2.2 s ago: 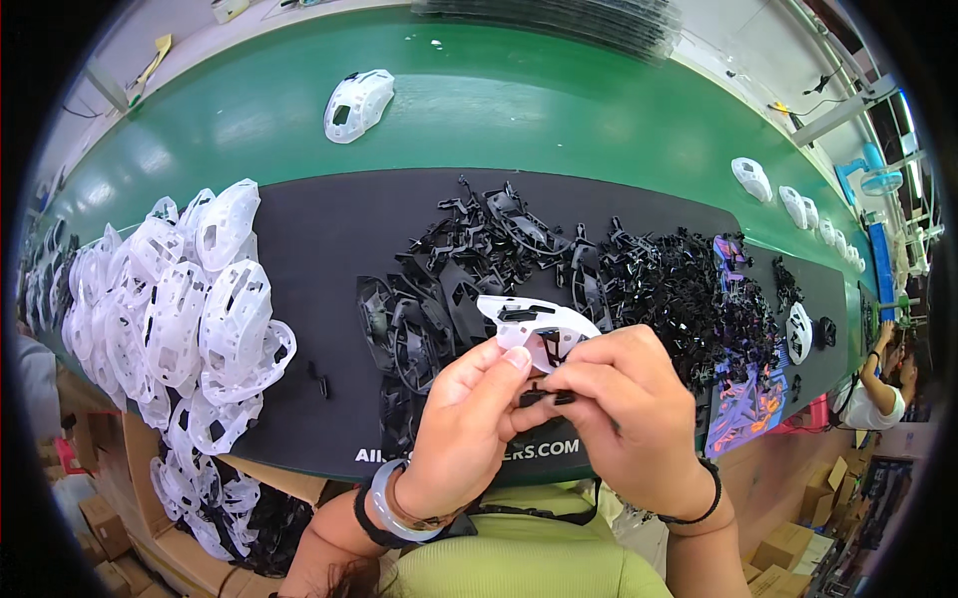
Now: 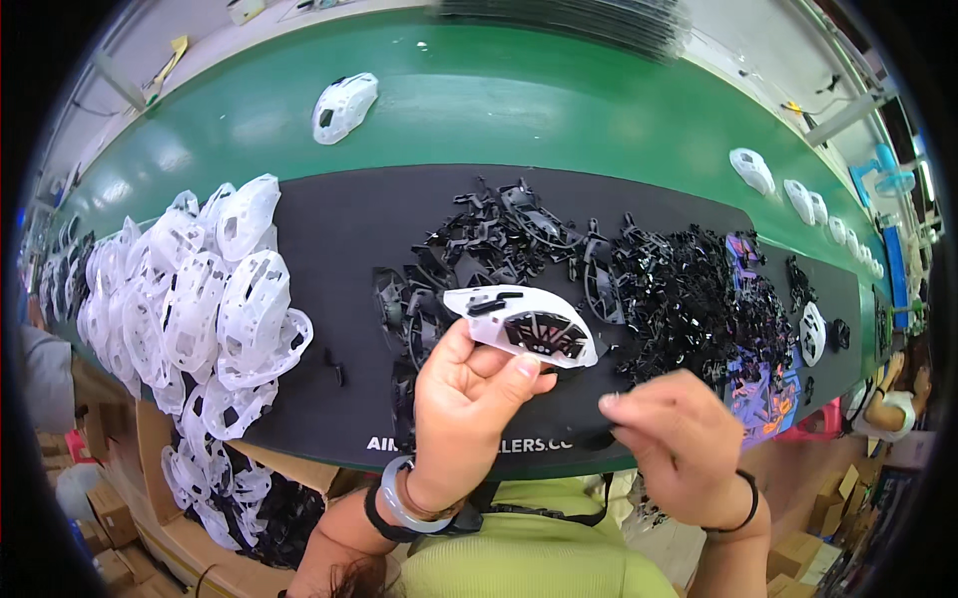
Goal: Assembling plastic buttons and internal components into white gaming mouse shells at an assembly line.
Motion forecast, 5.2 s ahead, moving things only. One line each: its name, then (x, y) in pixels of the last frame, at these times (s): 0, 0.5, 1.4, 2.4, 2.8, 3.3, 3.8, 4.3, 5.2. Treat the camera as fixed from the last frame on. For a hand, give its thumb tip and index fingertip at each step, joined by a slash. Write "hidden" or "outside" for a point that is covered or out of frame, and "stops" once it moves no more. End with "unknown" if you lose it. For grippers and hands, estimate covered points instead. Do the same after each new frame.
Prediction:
white mouse shell: (521, 321) (516, 320) (555, 359) (489, 129) (407, 78) stops
white mouse shell: (253, 306) (253, 306) (253, 306) (253, 306) (253, 306) (255, 302) (266, 293) (300, 307) (537, 344)
black plastic side panel: (602, 435) (543, 362) (546, 414) (451, 121) (395, 90) stops
small black plastic button: (488, 306) (537, 324) (537, 361) hidden hidden hidden hidden hidden hidden
small black plastic button: hidden hidden hidden hidden hidden hidden hidden (569, 306) (588, 333)
left hand: (526, 360)/(518, 320) (562, 399)/(550, 337) (515, 389)/(541, 346) (453, 136)/(468, 131) (425, 287)/(397, 196) (309, 362)/(276, 325) (282, 328)/(221, 287) (213, 381)/(239, 290) (536, 395)/(530, 326)
right hand: (611, 423)/(597, 394) (587, 346)/(583, 323) (546, 439)/(588, 336) (614, 438)/(615, 397) (667, 436)/(670, 417) (624, 401)/(628, 386) (661, 429)/(664, 418) (580, 327)/(576, 304) (589, 363)/(605, 329)

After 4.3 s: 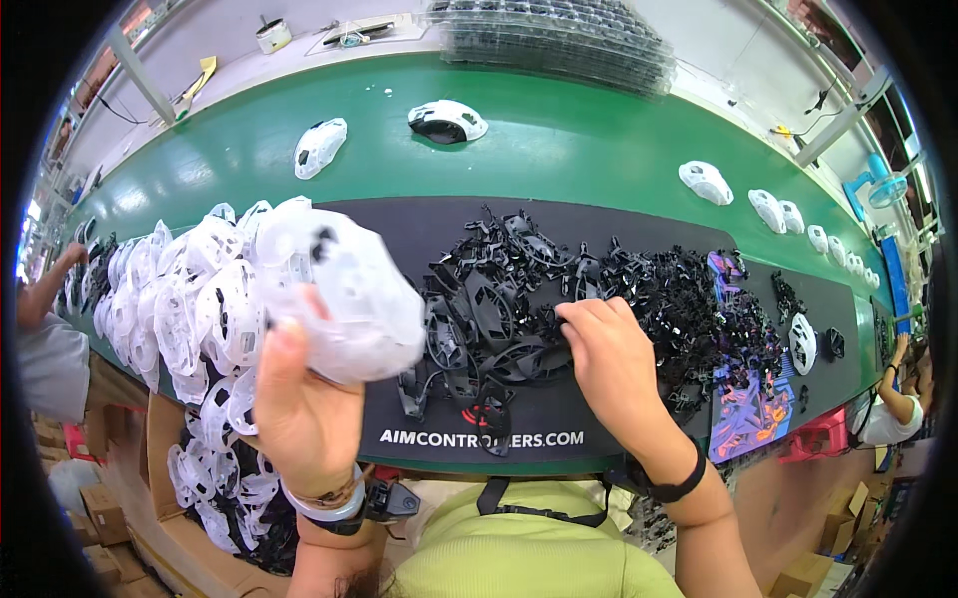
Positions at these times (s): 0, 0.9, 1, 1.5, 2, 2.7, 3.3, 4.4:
white mouse shell: (341, 295) (529, 328) (536, 324) (553, 313) (571, 314) (551, 343) (498, 320) (554, 314)
small black plastic button: (563, 315) (573, 324) (570, 328) (566, 339) (562, 350) (508, 321) (457, 293) (540, 315)
left hand: (265, 340)/(293, 274) (531, 375)/(526, 322) (540, 369)/(530, 308) (557, 363)/(545, 306) (557, 375)/(561, 314) (513, 354)/(512, 331) (473, 338)/(466, 297) (552, 363)/(554, 326)
right hand: (573, 334)/(568, 313) (575, 351)/(586, 319) (584, 338)/(587, 310) (590, 346)/(587, 313) (576, 358)/(577, 337) (592, 425)/(623, 356) (693, 399)/(702, 376) (564, 373)/(584, 291)

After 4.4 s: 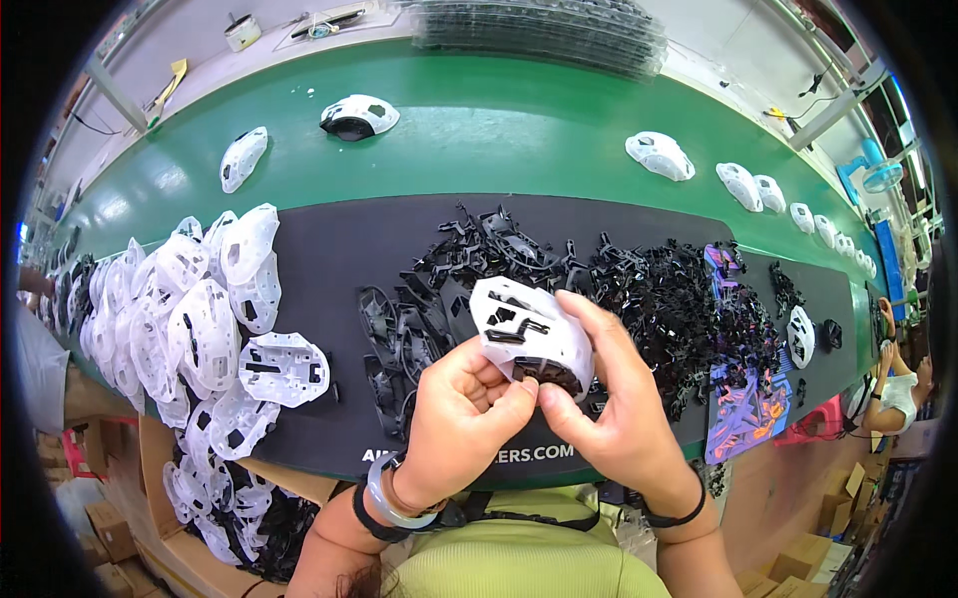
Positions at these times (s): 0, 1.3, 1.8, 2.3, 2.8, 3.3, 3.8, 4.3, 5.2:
white mouse shell: (531, 335) (410, 325) (506, 331) (527, 313) (538, 317) (517, 331) (526, 373) (524, 349) (384, 183)
black plastic side panel: hidden (566, 412) (559, 335) (526, 363) (536, 381) (519, 378) (519, 421) (504, 399) (355, 211)
small black plastic button: (518, 332) (355, 306) (416, 318) (476, 328) (528, 337) (517, 348) (528, 386) (503, 352) hidden
left hand: (532, 384)/(534, 342) (405, 352)/(399, 313) (524, 372)/(521, 328) (527, 388)/(531, 343) (522, 393)/(522, 331) (515, 389)/(515, 344) (510, 407)/(517, 378) (444, 360)/(503, 308) (356, 155)/(380, 146)
right hand: (546, 395)/(566, 304) (551, 432)/(572, 421) (583, 364)/(595, 336) (562, 370)/(563, 346) (566, 393)/(572, 369) (552, 391)/(570, 368) (538, 448)/(556, 341) (531, 437)/(594, 314) (615, 441)/(607, 390)

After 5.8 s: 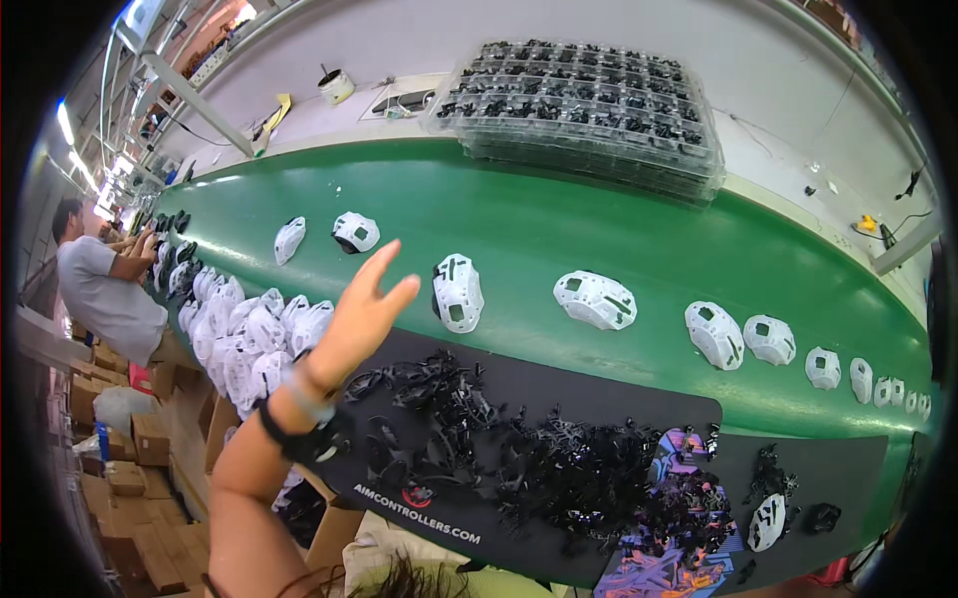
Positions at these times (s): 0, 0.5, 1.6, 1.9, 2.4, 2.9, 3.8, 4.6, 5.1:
white mouse shell: hidden hidden (153, 459) (170, 540) (258, 466) (269, 446) (326, 452) (385, 485) (403, 501)
small black plastic button: hidden hidden hidden hidden hidden hidden (337, 480) (382, 505) hidden
left hand: (407, 291)/(392, 257) (530, 273)/(518, 191) (161, 451)/(136, 491) (163, 535)/(161, 494) (226, 484)/(240, 438) (263, 459)/(261, 430) (334, 473)/(340, 453) (384, 512)/(384, 489) (379, 505)/(395, 495)
right hand: outside outside (522, 543)/(519, 532) (536, 519)/(534, 512) (431, 501)/(422, 488) (411, 431)/(405, 410) (341, 488)/(343, 477) (387, 505)/(391, 506) (396, 514)/(433, 476)

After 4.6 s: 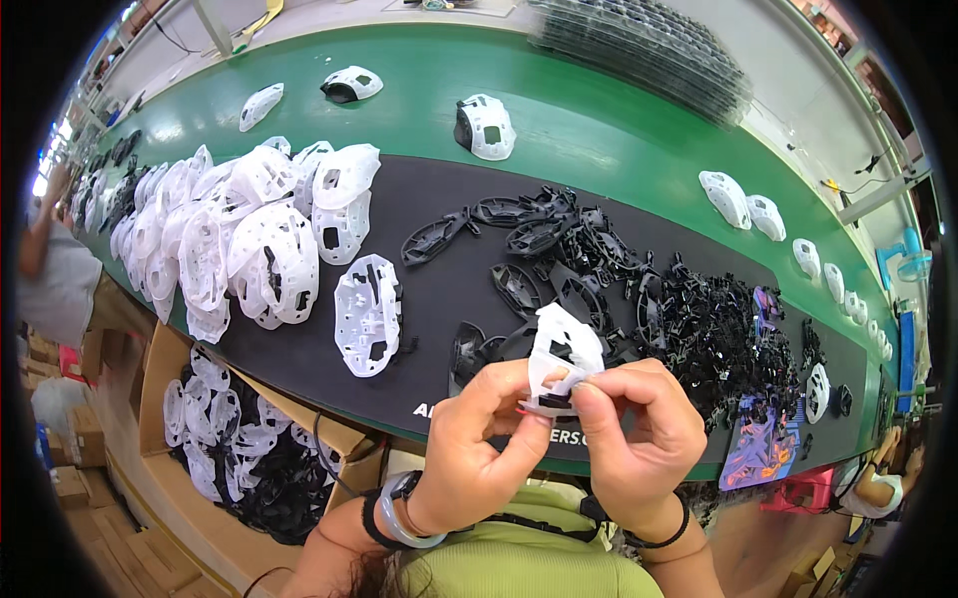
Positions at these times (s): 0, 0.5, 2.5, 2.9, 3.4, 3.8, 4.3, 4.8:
white mouse shell: (561, 356) (566, 389) (563, 344) (554, 350) (547, 359) (533, 345) (589, 372) (572, 368)
small black plastic button: (555, 398) hidden (549, 337) (541, 343) (538, 348) (518, 323) (578, 348) (566, 347)
left hand: (544, 419)/(553, 368) (551, 399)/(558, 381) (548, 372)/(561, 341) (559, 372)/(557, 331) (554, 391)/(548, 347) (537, 375)/(532, 326) (581, 391)/(590, 354) (569, 395)/(576, 360)
right hand: (577, 388)/(594, 383) (554, 420)/(592, 344) (582, 381)/(609, 368) (580, 371)/(606, 331) (569, 404)/(579, 333) (644, 435)/(671, 402) (679, 409)/(681, 399) (665, 386)/(679, 371)

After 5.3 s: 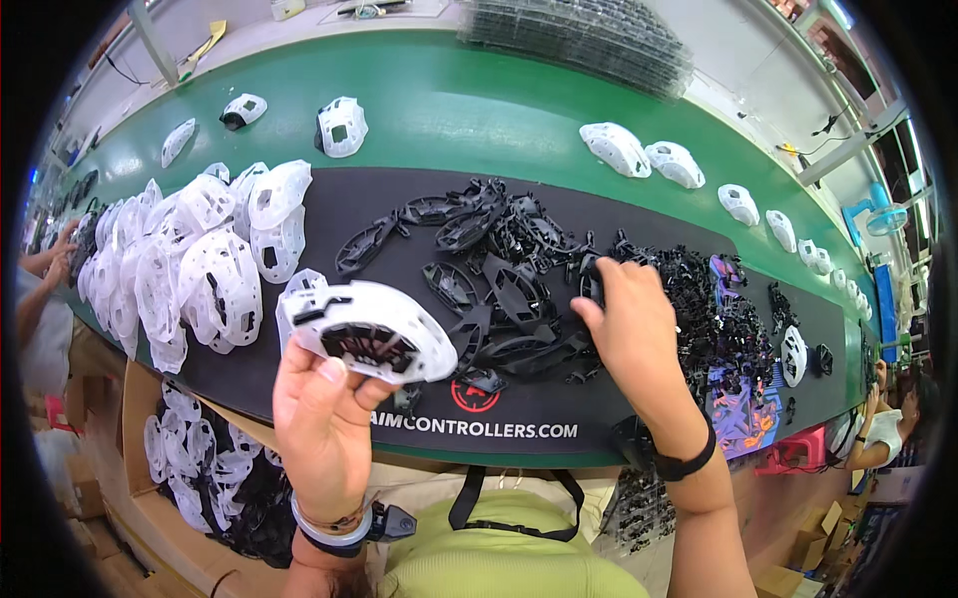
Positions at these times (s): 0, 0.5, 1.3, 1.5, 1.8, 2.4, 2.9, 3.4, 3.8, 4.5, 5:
white mouse shell: (370, 332) (481, 349) (507, 363) (508, 373) (504, 380) (515, 363) (484, 105) (492, 97) stops
white mouse shell: (615, 149) (615, 149) (615, 149) (615, 149) (615, 149) (615, 149) (615, 149) (579, 119) (467, 267) (632, 382) (788, 455)
black plastic side panel: (591, 280) (549, 402) (508, 419) (507, 422) (493, 429) (476, 375) (442, 91) (448, 65) hidden hidden hidden
small black plastic button: (320, 309) (389, 341) (505, 388) (510, 391) (486, 396) hidden hidden hidden hidden hidden hidden
left hand: (332, 360)/(332, 313) (481, 388)/(485, 351) (500, 420)/(499, 385) (489, 416)/(495, 387) (449, 417)/(483, 373) (449, 295)/(522, 304) (417, 274)/(430, 236) (431, 305)/(451, 283) (477, 299)/(490, 248) (398, 366)/(431, 312) (620, 440)/(614, 311)
right hand: (590, 298)/(606, 272) (574, 416)/(575, 374) (533, 439)/(573, 341) (512, 464)/(533, 348) (502, 470)/(542, 351) (530, 446)/(552, 341) (485, 94)/(486, 112) (577, 146)/(595, 106) (522, 347)/(525, 209) (780, 418)/(780, 409) (644, 489)/(642, 488)

